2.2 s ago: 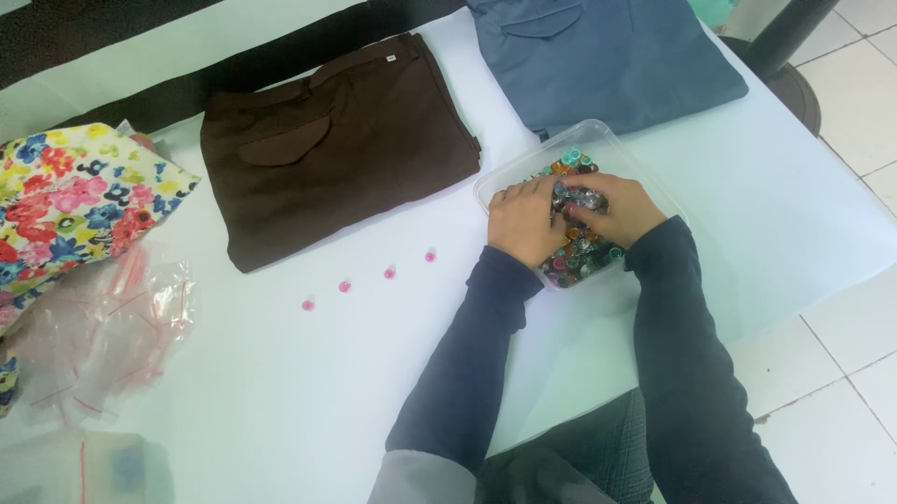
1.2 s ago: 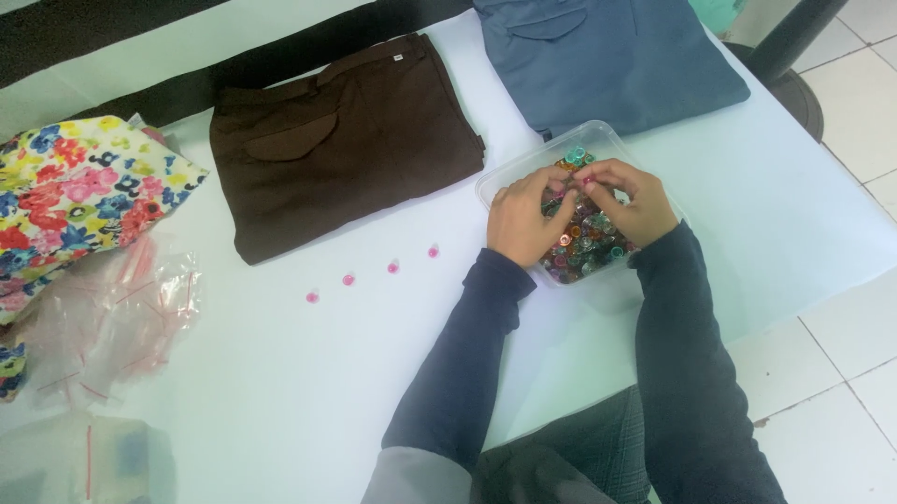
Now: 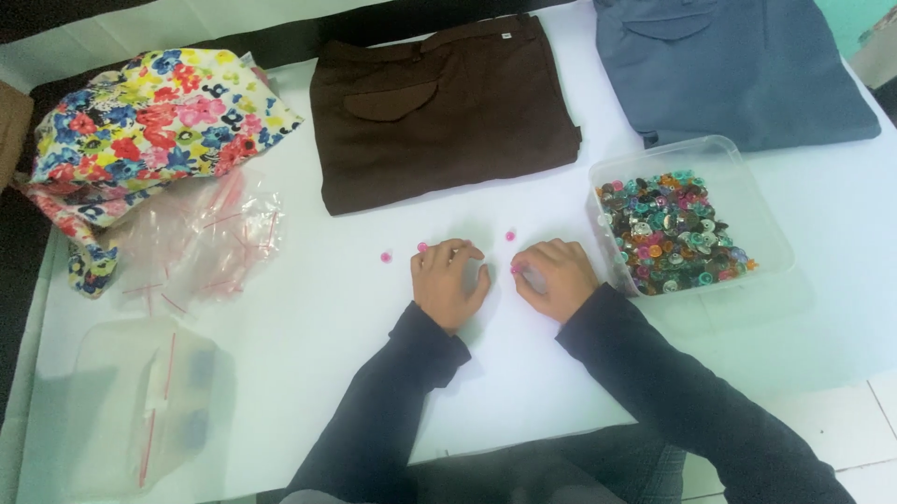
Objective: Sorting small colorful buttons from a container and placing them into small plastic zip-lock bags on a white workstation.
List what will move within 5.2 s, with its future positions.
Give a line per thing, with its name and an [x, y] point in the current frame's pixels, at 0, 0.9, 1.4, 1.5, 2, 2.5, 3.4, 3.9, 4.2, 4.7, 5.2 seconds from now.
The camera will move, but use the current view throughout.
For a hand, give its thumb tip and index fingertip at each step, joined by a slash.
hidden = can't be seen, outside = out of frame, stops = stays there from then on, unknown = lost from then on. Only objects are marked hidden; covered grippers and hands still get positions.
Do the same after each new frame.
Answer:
small pink button: hidden hidden hidden hidden hidden hidden hidden [641, 188] [536, 246] [479, 271] [476, 275]
left hand: [483, 269]/[479, 261] [501, 284]/[494, 274] [553, 286]/[564, 279] [605, 284]/[610, 275] [642, 240]/[632, 242] [643, 220]/[652, 213] [665, 194]/[662, 182] [636, 203]/[636, 197] [534, 258]/[529, 249] [478, 280]/[475, 272] [484, 284]/[478, 274]
right hand: [511, 276]/[515, 266] [519, 275]/[514, 256] [599, 285]/[594, 265] [636, 265]/[635, 238] [656, 233]/[651, 209] [672, 218]/[664, 186] [679, 184]/[681, 179] [641, 190]/[643, 181] [535, 250]/[537, 244] [516, 262]/[509, 252] [516, 274]/[512, 260]

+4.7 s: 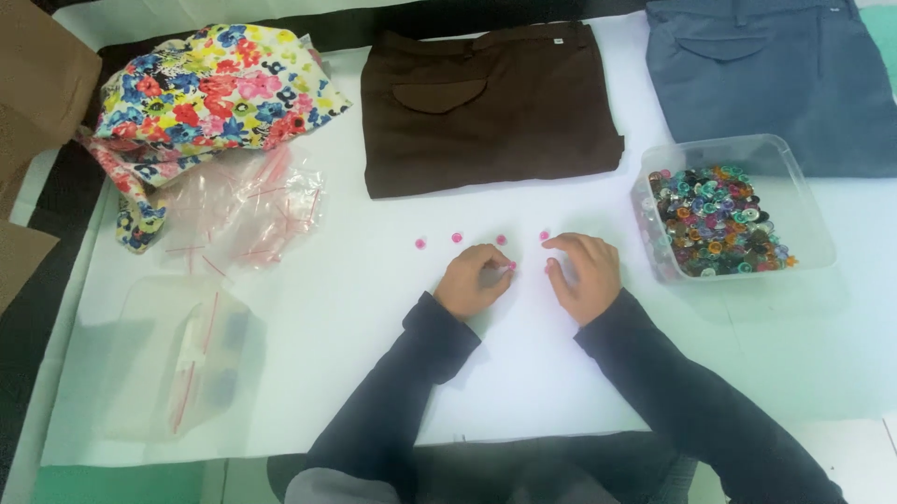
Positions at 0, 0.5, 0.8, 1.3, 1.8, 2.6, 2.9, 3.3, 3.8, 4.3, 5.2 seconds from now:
left hand: [510, 273]/[508, 265] [516, 277]/[510, 268] [512, 282]/[508, 275] [520, 289]/[516, 263] [691, 270]/[697, 249] [685, 221]/[689, 194] [680, 224]/[683, 202] [708, 200]/[700, 181] [734, 178]/[703, 185] [725, 176]/[706, 169] [766, 169]/[736, 153]
right hand: [551, 259]/[545, 248] [546, 272]/[544, 258] [546, 274]/[543, 257] [549, 272]/[549, 255] [701, 231]/[699, 220] [692, 238]/[693, 186] [700, 233]/[692, 198] [730, 204]/[732, 171] [741, 189]/[739, 171] [751, 193]/[742, 164] [721, 199]/[729, 186]

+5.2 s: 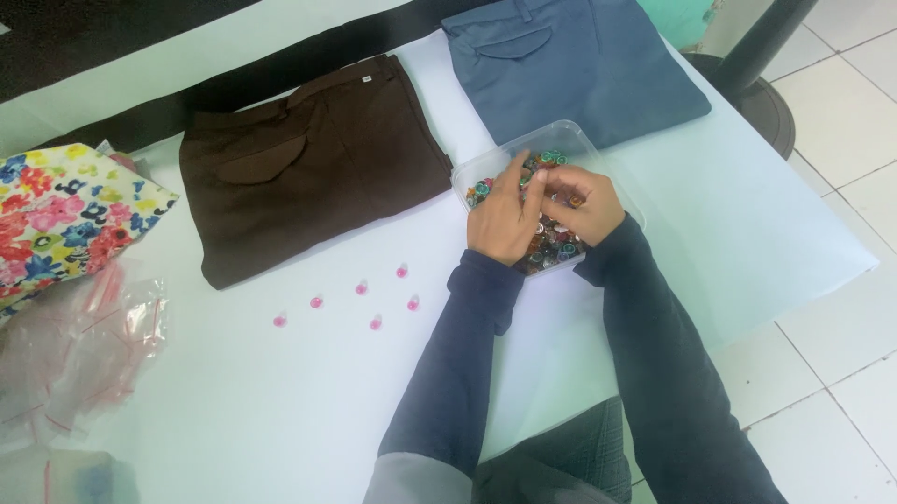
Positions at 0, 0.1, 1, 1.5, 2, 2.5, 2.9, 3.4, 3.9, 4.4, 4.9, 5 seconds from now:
small pink button: hidden hidden [360, 313] [332, 336] [333, 340] stops
left hand: [539, 169]/[526, 154] [537, 174]/[517, 148] [366, 319]/[362, 311] [337, 344]/[336, 336] [338, 348]/[335, 332] [341, 352]/[337, 339] [344, 352]/[333, 334] [340, 352]/[335, 338] [406, 309]/[400, 287] [521, 201]/[521, 186] [513, 207]/[512, 205] [514, 204]/[514, 202]
right hand: [527, 200]/[531, 185] [532, 192]/[535, 178] [391, 314]/[379, 299] [382, 338]/[377, 325] [374, 335]/[373, 323] [378, 333]/[373, 318] [421, 317]/[409, 301] [420, 311]/[411, 302] [474, 253]/[467, 240] [534, 192]/[523, 170] [533, 202]/[530, 195] [533, 204]/[530, 197]

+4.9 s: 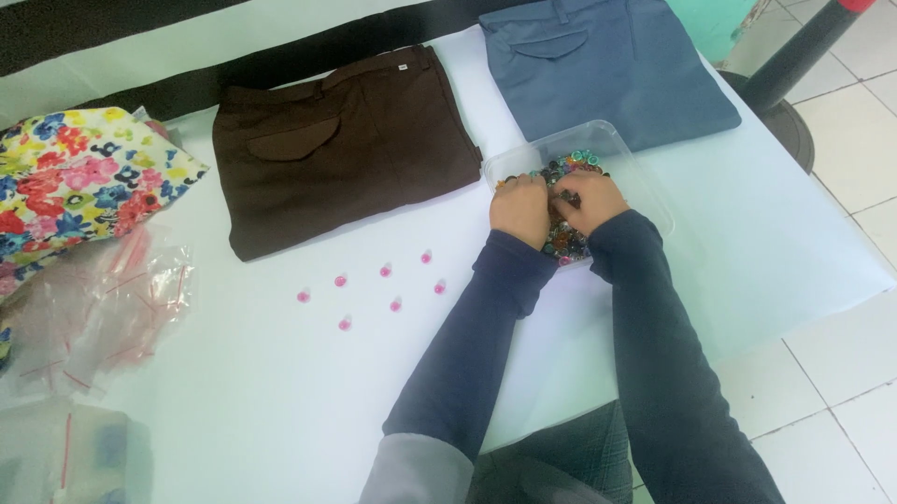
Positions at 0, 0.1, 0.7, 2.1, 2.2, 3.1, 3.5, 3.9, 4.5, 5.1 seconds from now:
small pink button: hidden hidden [561, 179] [303, 330] [308, 332] [306, 332] stops
left hand: [534, 202]/[533, 200] [536, 200]/[536, 197] [556, 198]/[546, 182] [308, 340]/[301, 330] [312, 342]/[305, 331] [314, 336]/[308, 322] [313, 335]/[310, 328] [313, 337]/[299, 317] [166, 381]/[132, 364] [154, 322]/[117, 303]
right hand: [554, 199]/[551, 192] [555, 200]/[552, 193] [563, 175]/[558, 173] [334, 340]/[331, 322] [334, 338]/[333, 321] [387, 309]/[379, 291] [403, 300]/[394, 291] [369, 336]/[356, 317] [214, 381]/[182, 373] [153, 307]/[139, 285]

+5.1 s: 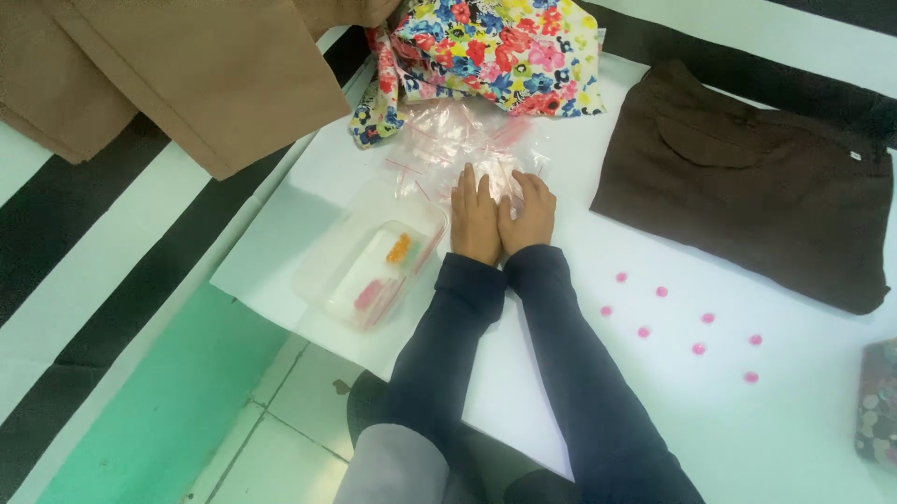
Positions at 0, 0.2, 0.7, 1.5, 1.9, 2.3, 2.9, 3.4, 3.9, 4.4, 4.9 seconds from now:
small clear zip-lock bag: [502, 186] [498, 189] [510, 195] [599, 314] [684, 336] [703, 327] [697, 310] stops
left hand: [488, 205]/[485, 174] [489, 203]/[488, 185] [502, 195]/[503, 185] [605, 317]/[595, 302] [677, 338]/[673, 336] [693, 333]/[695, 336] [689, 316]/[726, 297] [688, 312]/[714, 293] [695, 312]/[717, 289] [695, 317]/[726, 298] [697, 319]/[726, 298]
right hand: [504, 197]/[512, 175] [499, 193]/[506, 175] [518, 190]/[522, 183] [610, 306]/[614, 300] [694, 345]/[707, 343] [727, 330]/[731, 333] [720, 319]/[722, 323] [708, 322]/[718, 322] stops

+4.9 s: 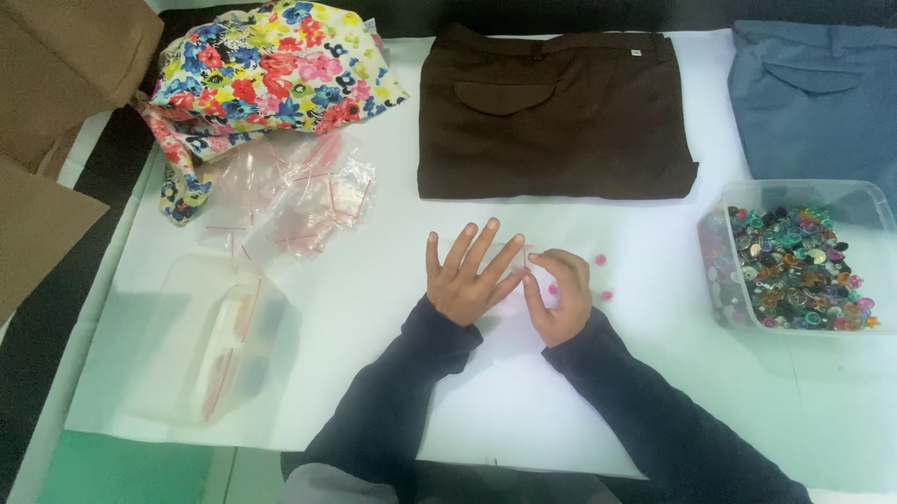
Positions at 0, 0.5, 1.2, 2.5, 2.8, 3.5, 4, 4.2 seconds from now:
small pink button: [500, 293] [500, 293] hidden [502, 291] [528, 273] hidden hidden hidden
small pink button: hidden hidden [468, 297] [433, 216] hidden hidden hidden hidden
small clear zip-lock bag: [507, 262] [480, 251] [447, 237] [437, 226] [482, 259] [414, 231] [485, 258] [490, 268]
left hand: [522, 265]/[525, 239] [497, 249]/[492, 225] [473, 236]/[444, 207] [461, 221]/[421, 192] [505, 264]/[490, 224] [435, 221]/[399, 197] [514, 266]/[489, 220] [522, 279]/[502, 229]
right hand: [527, 269]/[530, 259] [520, 281]/[519, 262] [472, 323]/[465, 297] [498, 298]/[498, 286] [523, 274]/[533, 273] [484, 295]/[493, 256] [515, 293]/[524, 253] [503, 310]/[501, 257]

